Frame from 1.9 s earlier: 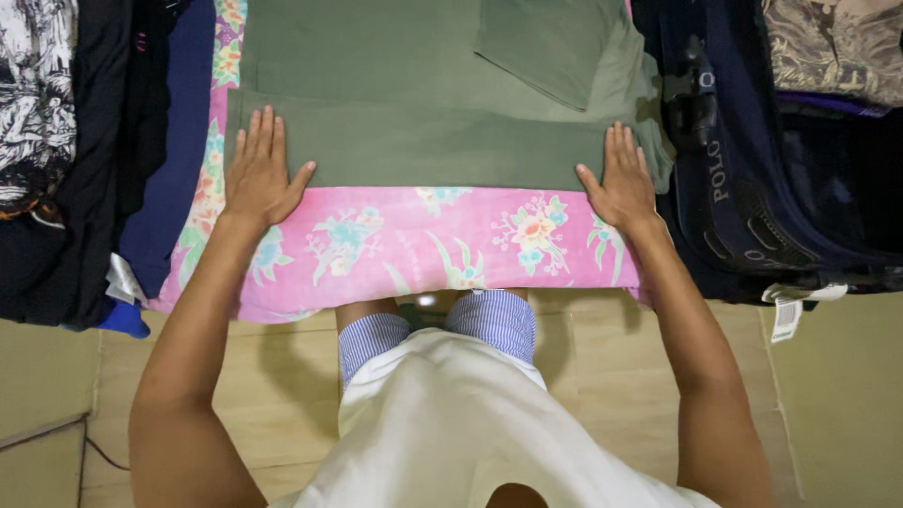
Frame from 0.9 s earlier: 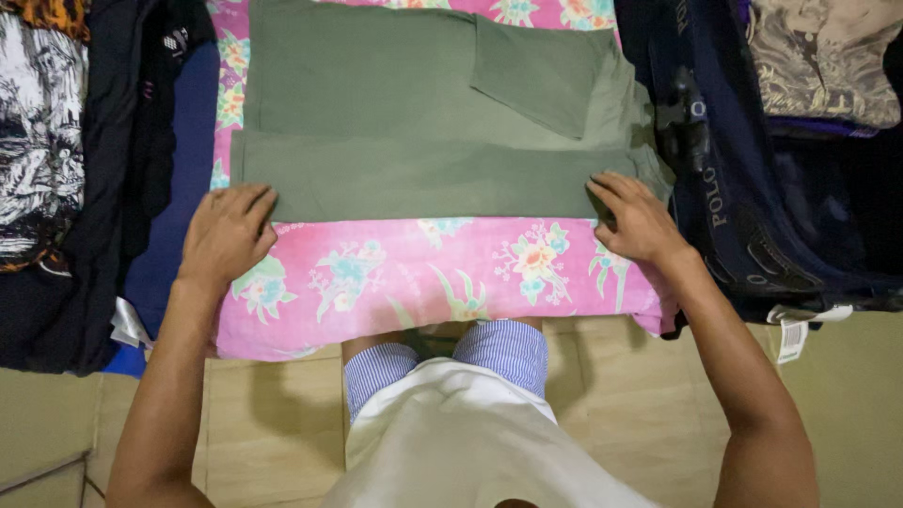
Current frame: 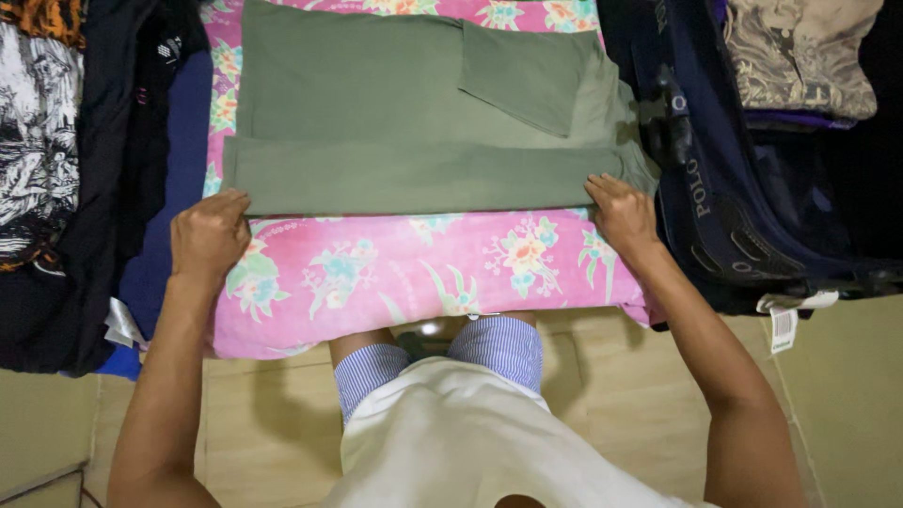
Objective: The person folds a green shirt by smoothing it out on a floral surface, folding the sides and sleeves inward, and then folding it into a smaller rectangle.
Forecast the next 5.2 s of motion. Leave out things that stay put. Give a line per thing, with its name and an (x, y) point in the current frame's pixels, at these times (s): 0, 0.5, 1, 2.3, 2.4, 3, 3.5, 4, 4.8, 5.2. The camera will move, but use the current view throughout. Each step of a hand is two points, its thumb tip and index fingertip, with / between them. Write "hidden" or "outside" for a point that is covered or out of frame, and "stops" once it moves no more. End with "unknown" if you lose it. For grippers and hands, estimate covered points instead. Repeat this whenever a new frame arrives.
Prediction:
green shirt: (435, 116) (431, 128) (432, 154) (437, 146) (437, 148) (435, 144) (433, 140) (434, 148) (434, 152) (428, 156)
left hand: (236, 213)/(245, 200) (222, 239)/(231, 226) (244, 270)/(240, 256) (328, 218)/(298, 170) (313, 220)/(279, 172) (297, 217)/(243, 172) (295, 114)/(268, 85) (303, 39)/(314, 14) (289, 51)/(289, 47) (281, 74)/(283, 69)
right hand: (604, 206)/(590, 185) (620, 220)/(602, 198) (609, 249)/(601, 228) (549, 206)/(567, 161) (566, 205)/(587, 161) (577, 207)/(603, 163) (575, 129)/(596, 132) (550, 61)/(542, 39) (559, 70)/(556, 59) (563, 77)/(560, 76)

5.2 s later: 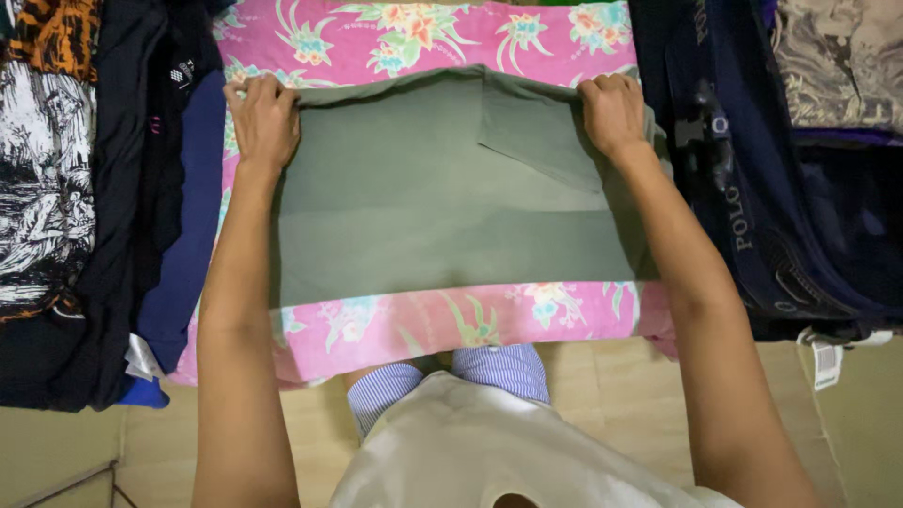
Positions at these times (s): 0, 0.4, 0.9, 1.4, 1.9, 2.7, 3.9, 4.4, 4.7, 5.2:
green shirt: (444, 183) (449, 192) (456, 204) (453, 208) (446, 204) (444, 193) (446, 196) (433, 195) stops
left hand: (291, 108)/(293, 102) (268, 137)/(281, 130) (266, 207)/(280, 194) (271, 182)/(264, 171) (267, 125)/(256, 127) (255, 102)/(243, 100) (322, 168)/(292, 118) (492, 153)/(485, 101) (496, 162)/(484, 110) (351, 161)/(321, 114)
right hand: (587, 95)/(583, 93) (600, 116)/(593, 109) (607, 156)/(603, 146) (601, 153)/(607, 143) (600, 115)/(617, 117) (622, 93)/(640, 87) (585, 149)/(623, 105) (589, 150)/(629, 105) (590, 151)/(629, 107) (590, 144)/(625, 100)

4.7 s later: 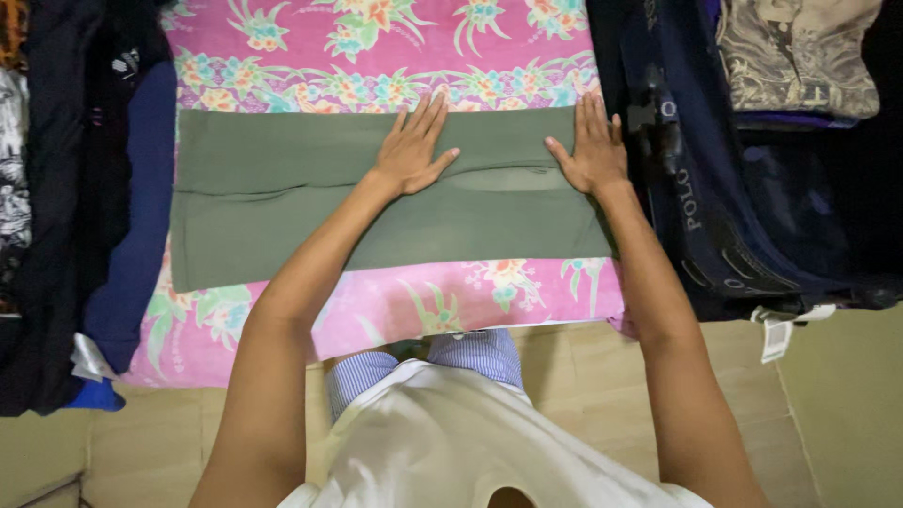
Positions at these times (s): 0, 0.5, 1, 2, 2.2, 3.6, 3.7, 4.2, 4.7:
green shirt: (395, 189) (398, 184) (417, 184) (403, 188) (402, 186) (389, 185) (388, 187) (384, 194) (381, 198)
left hand: (455, 154)/(442, 103) (310, 154)/(279, 108) (251, 161)/(209, 116) (246, 164)/(206, 119) (250, 161)/(212, 118) (289, 233)/(254, 184) (278, 238)/(243, 188) (237, 257)/(190, 208) (174, 246)/(150, 229)
right hand: (548, 143)/(584, 100) (548, 137)/(581, 94) (439, 110)/(458, 71) (533, 151)/(569, 107) (554, 145)/(582, 110) (542, 195)/(567, 152) (543, 196)/(568, 152) (539, 199)/(559, 167) (452, 153)/(456, 140)

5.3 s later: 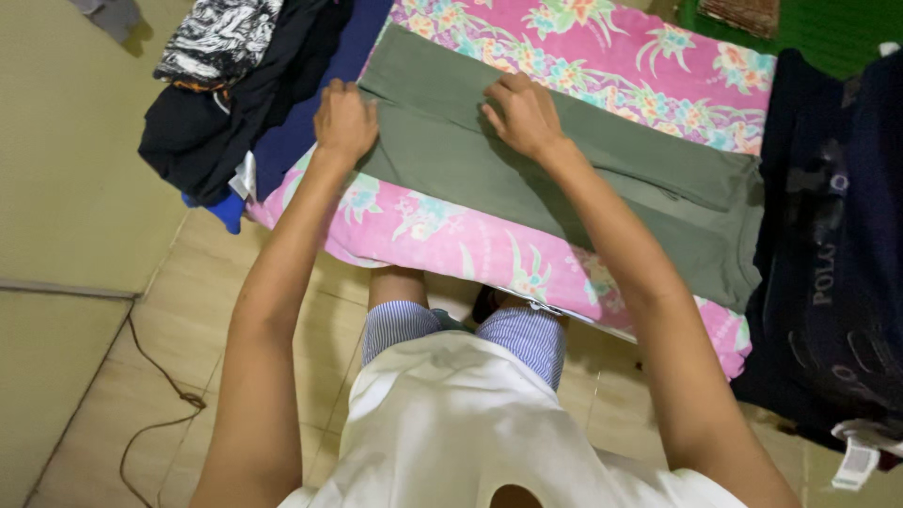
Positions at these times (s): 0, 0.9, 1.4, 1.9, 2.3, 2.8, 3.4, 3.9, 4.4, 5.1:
green shirt: (550, 162) (553, 166) (558, 172) (561, 171) (576, 171) (597, 177) (614, 191) (621, 186) (629, 184) (630, 179)
left hand: (374, 104)/(354, 95) (378, 91)/(360, 80) (390, 110)/(391, 102) (393, 112)/(389, 101) (433, 115)/(431, 112) (508, 133)/(505, 137) (582, 158)/(570, 163) (603, 167)/(595, 159) (493, 210)/(486, 190) (492, 180)/(481, 172)
right hand: (488, 108)/(490, 96) (411, 87)/(412, 75) (405, 58)/(423, 80) (410, 73)/(424, 76) (437, 66)/(439, 67) (516, 87)/(520, 89) (586, 123)/(588, 120) (628, 135)/(637, 124) (592, 221)/(608, 196) (599, 218)/(611, 230)

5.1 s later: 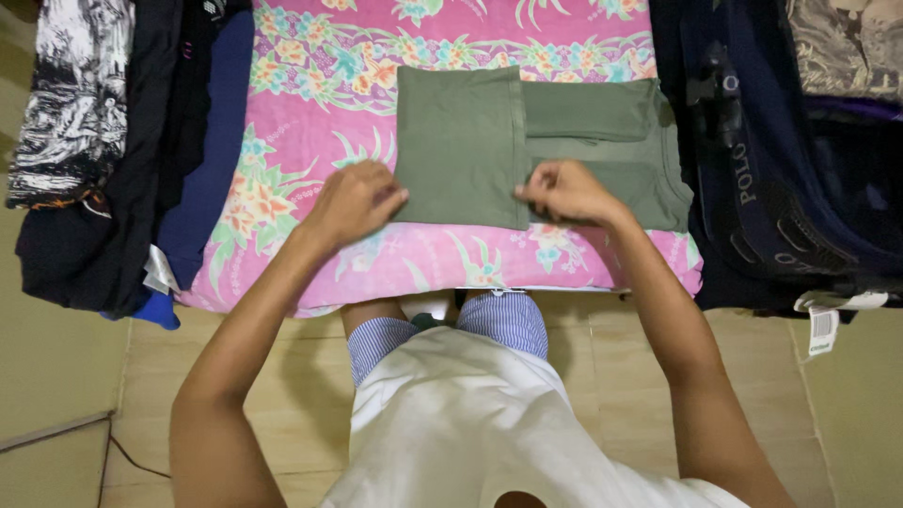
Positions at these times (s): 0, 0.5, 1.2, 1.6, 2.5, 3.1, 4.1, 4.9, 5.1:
left hand: (401, 197)/(389, 193) (417, 68)/(403, 59) (437, 107)/(419, 66) (438, 110)/(417, 68) (434, 108)/(414, 68) (468, 188)/(457, 139) (431, 94)/(417, 56) stops
right hand: (523, 194)/(539, 202) (515, 82)/(533, 71) (443, 109)/(450, 73) (480, 101)/(508, 61) (506, 177)/(518, 134) (509, 175)/(515, 137) (449, 96)/(459, 59) (481, 78)/(509, 43) (440, 122)/(452, 83)

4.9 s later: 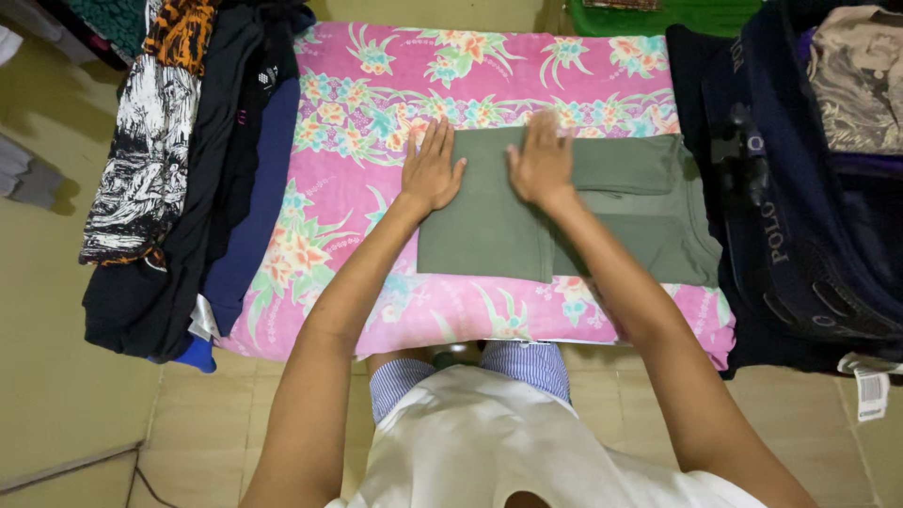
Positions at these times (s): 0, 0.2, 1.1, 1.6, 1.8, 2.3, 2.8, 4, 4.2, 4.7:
green shirt: (562, 206) (560, 205) (561, 205) (562, 205) (562, 205) (560, 208) (559, 206) (535, 198) (506, 197) (472, 193)
left hand: (463, 162)/(448, 124) (463, 160)/(449, 123) (510, 231)/(504, 184) (439, 242)/(426, 195) (428, 245)/(410, 202) (442, 182)/(419, 175) (450, 170)/(430, 153) (431, 191)/(419, 119) (398, 191)/(389, 123) (367, 187)/(351, 124)
right hand: (510, 145)/(537, 113) (470, 188)/(483, 150) (525, 202)/(533, 169) (526, 204)/(535, 169) (525, 204)/(535, 169) (524, 207)/(535, 172) (525, 205)/(536, 171) (486, 217)/(503, 178) (471, 220)/(486, 179) (438, 225)/(451, 176)

